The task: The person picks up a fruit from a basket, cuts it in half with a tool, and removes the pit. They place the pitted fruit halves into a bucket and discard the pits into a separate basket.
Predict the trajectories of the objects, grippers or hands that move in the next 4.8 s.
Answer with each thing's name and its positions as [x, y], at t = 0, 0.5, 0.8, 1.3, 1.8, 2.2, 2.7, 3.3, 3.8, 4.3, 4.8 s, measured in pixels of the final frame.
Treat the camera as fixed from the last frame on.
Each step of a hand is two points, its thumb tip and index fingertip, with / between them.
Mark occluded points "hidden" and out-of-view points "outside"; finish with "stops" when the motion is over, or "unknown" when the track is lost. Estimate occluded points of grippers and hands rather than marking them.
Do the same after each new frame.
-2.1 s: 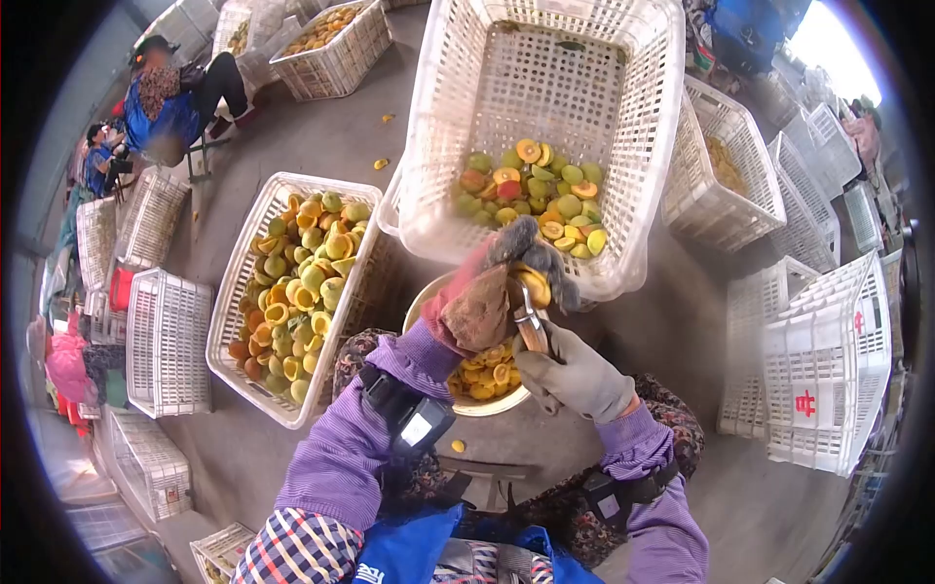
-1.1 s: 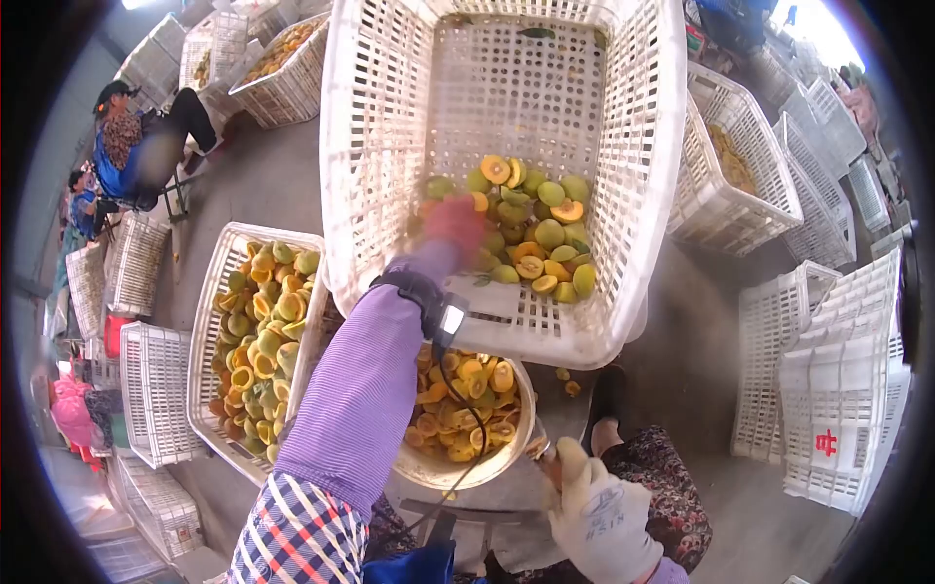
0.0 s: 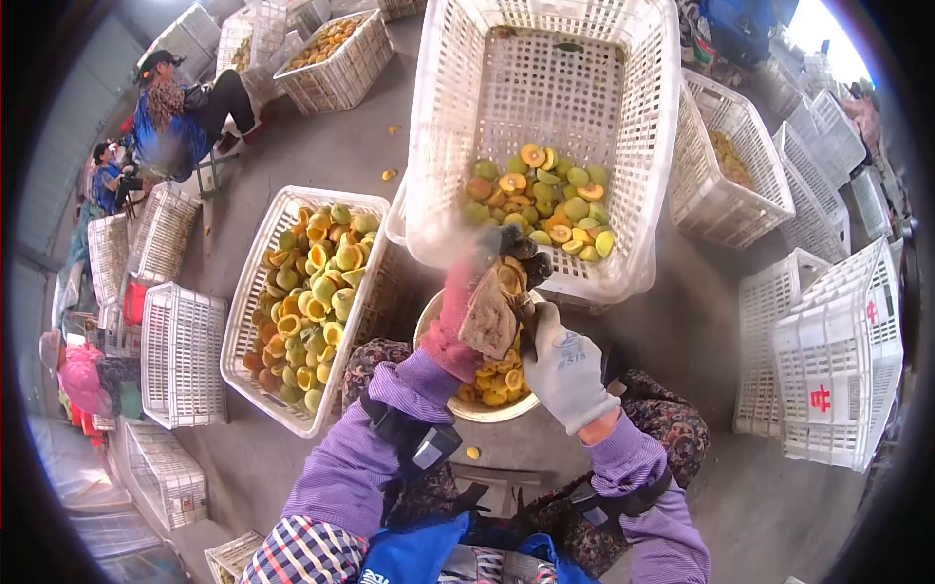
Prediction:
metal pitting tool with wooden handle: [526, 315] [523, 308] [522, 325] [502, 366] [497, 352] [534, 370] [600, 355] [548, 296] [522, 286] [513, 305] [522, 306]
yellow peach half: [510, 276] [518, 279] [507, 257] hidden hidden hidden hidden hidden hidden hidden hidden
yellow-green peach half: hidden hidden hidden hidden hidden hidden hidden [513, 251] [500, 252] [494, 259] [509, 265]
left hand: [508, 268]/[511, 234] [502, 250]/[526, 226] [476, 230]/[490, 208] [346, 280]/[344, 261] [312, 223]/[301, 212] [503, 195]/[503, 190] [531, 188]/[521, 168] [515, 239]/[529, 211] [473, 242]/[497, 224] [479, 235]/[500, 235] [495, 228]/[515, 240]
right hand: [528, 346]/[536, 311] [521, 350]/[526, 321] [520, 362]/[521, 355] [518, 389]/[519, 367] [508, 364]/[518, 359] [549, 391]/[551, 373] [618, 368]/[620, 367] [554, 332]/[566, 305] [525, 317]/[530, 281] [511, 332]/[523, 290] [516, 331]/[526, 303]

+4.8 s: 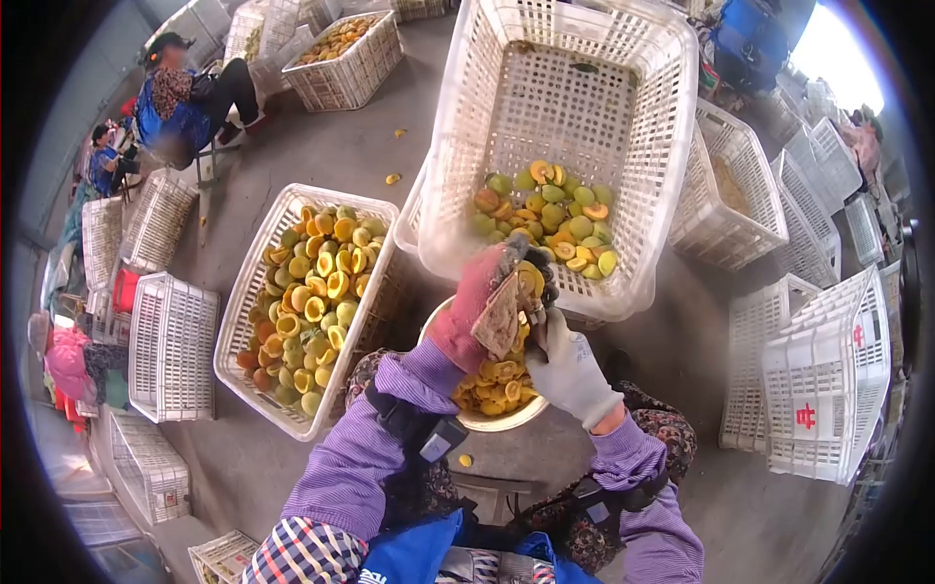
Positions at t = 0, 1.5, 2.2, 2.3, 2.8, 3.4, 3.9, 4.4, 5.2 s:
metal pitting tool with wooden handle: [536, 321] [558, 315] [541, 342] [550, 337] [539, 330] [544, 331] [515, 365] [526, 354] [540, 370]
yellow-green peach half: [527, 282] [557, 282] [541, 312] [545, 303] [543, 297] [542, 290] hidden hidden hidden
left hand: [518, 246]/[534, 258] [557, 255]/[573, 259] [554, 268]/[561, 287] [551, 254]/[571, 274] [530, 245]/[548, 270] [513, 229]/[552, 255] [383, 232]/[382, 237] [514, 328]/[526, 320] [517, 312]/[515, 309]
right hand: [529, 345]/[540, 319] [553, 346]/[552, 329] [538, 366]/[542, 334] [539, 359]/[539, 342] [536, 355]/[539, 338] [529, 358]/[530, 360] [514, 385]/[525, 369] [530, 375]/[543, 357] [552, 389]/[553, 376]

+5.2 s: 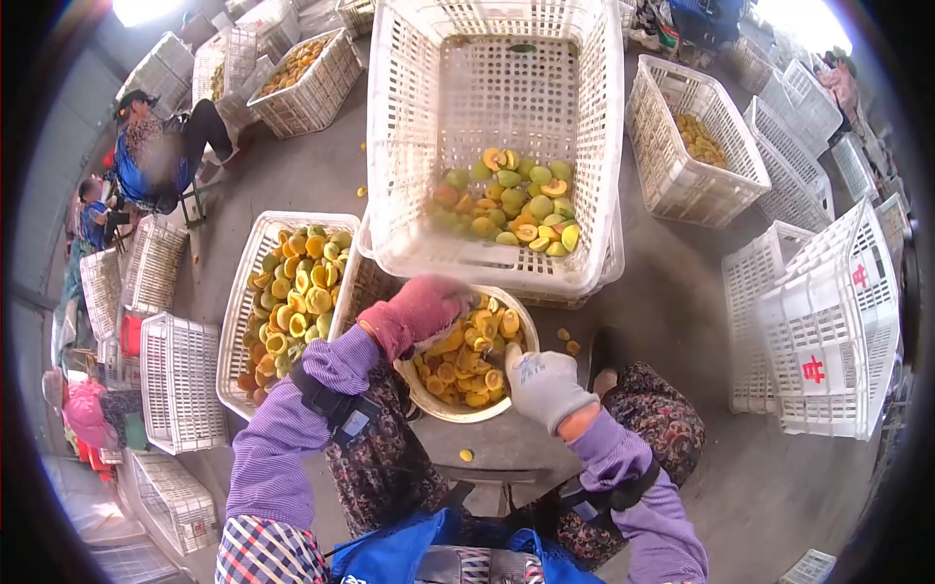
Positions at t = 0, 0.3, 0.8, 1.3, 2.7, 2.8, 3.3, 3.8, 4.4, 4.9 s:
metal pitting tool with wooden handle: [501, 355] [521, 375] [560, 347] [549, 288] [511, 319] [504, 329] [445, 342] [371, 357] [426, 321] [419, 323]
green-skinned peach half: hidden hidden hidden [525, 252] [484, 278] [471, 282] [396, 302] [312, 325] [366, 287] [387, 284]
left hand: [468, 300]/[469, 298] [484, 187]/[487, 177] [504, 176]/[506, 164] [528, 253]/[537, 219] [460, 247]/[483, 253] [448, 255]/[471, 257] [420, 249]/[446, 251] [293, 293]/[324, 292] [360, 285]/[373, 259] [383, 293]/[389, 254]
right hand: [515, 373]/[517, 360] [542, 394]/[541, 372] [581, 357]/[583, 359] [551, 319]/[564, 293] [506, 350]/[496, 311] [492, 354]/[479, 324] [451, 356]/[451, 326] [363, 386]/[371, 386] [425, 345]/[431, 318] [425, 353]/[430, 324]

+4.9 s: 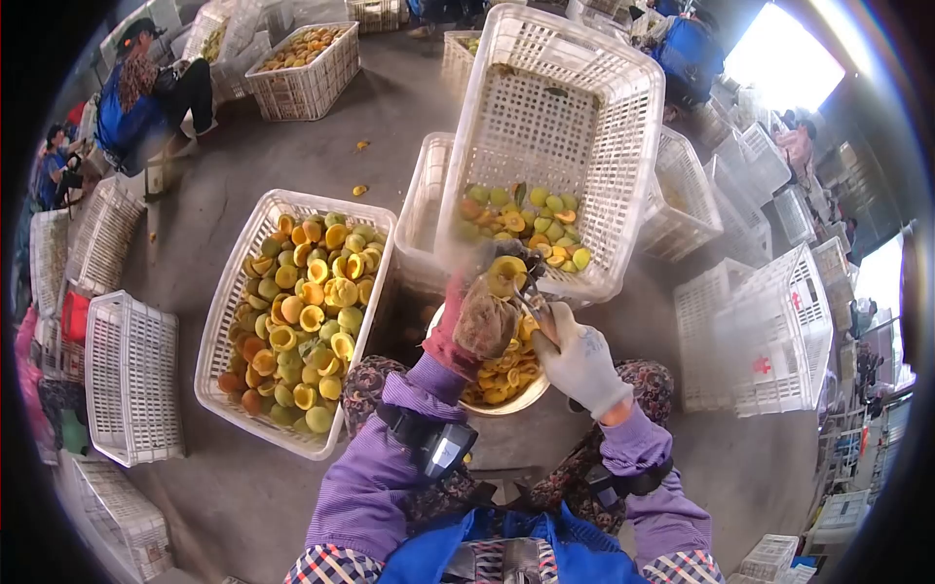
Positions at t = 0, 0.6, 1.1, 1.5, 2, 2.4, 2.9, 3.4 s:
metal pitting tool with wooden handle: [538, 310] [522, 327] [522, 323] [523, 318] [534, 319] [531, 320] [536, 328] [517, 370]
green-skinned peach half: [507, 274] [503, 285] [509, 286] [517, 284] [522, 283] [520, 283] [521, 292] [461, 254]
left hand: [506, 281]/[509, 248] [478, 264]/[503, 249] [484, 257]/[506, 260] [500, 258]/[519, 262] [532, 291]/[537, 260] [505, 269]/[516, 254] [514, 279]/[520, 261] [428, 231]/[438, 224]
right hand: [543, 334]/[549, 310] [522, 342]/[528, 309] [516, 345]/[522, 318] [529, 336]/[530, 319] [536, 343]/[543, 307] [528, 342]/[535, 315] [525, 362]/[535, 368] [519, 387]/[524, 371]

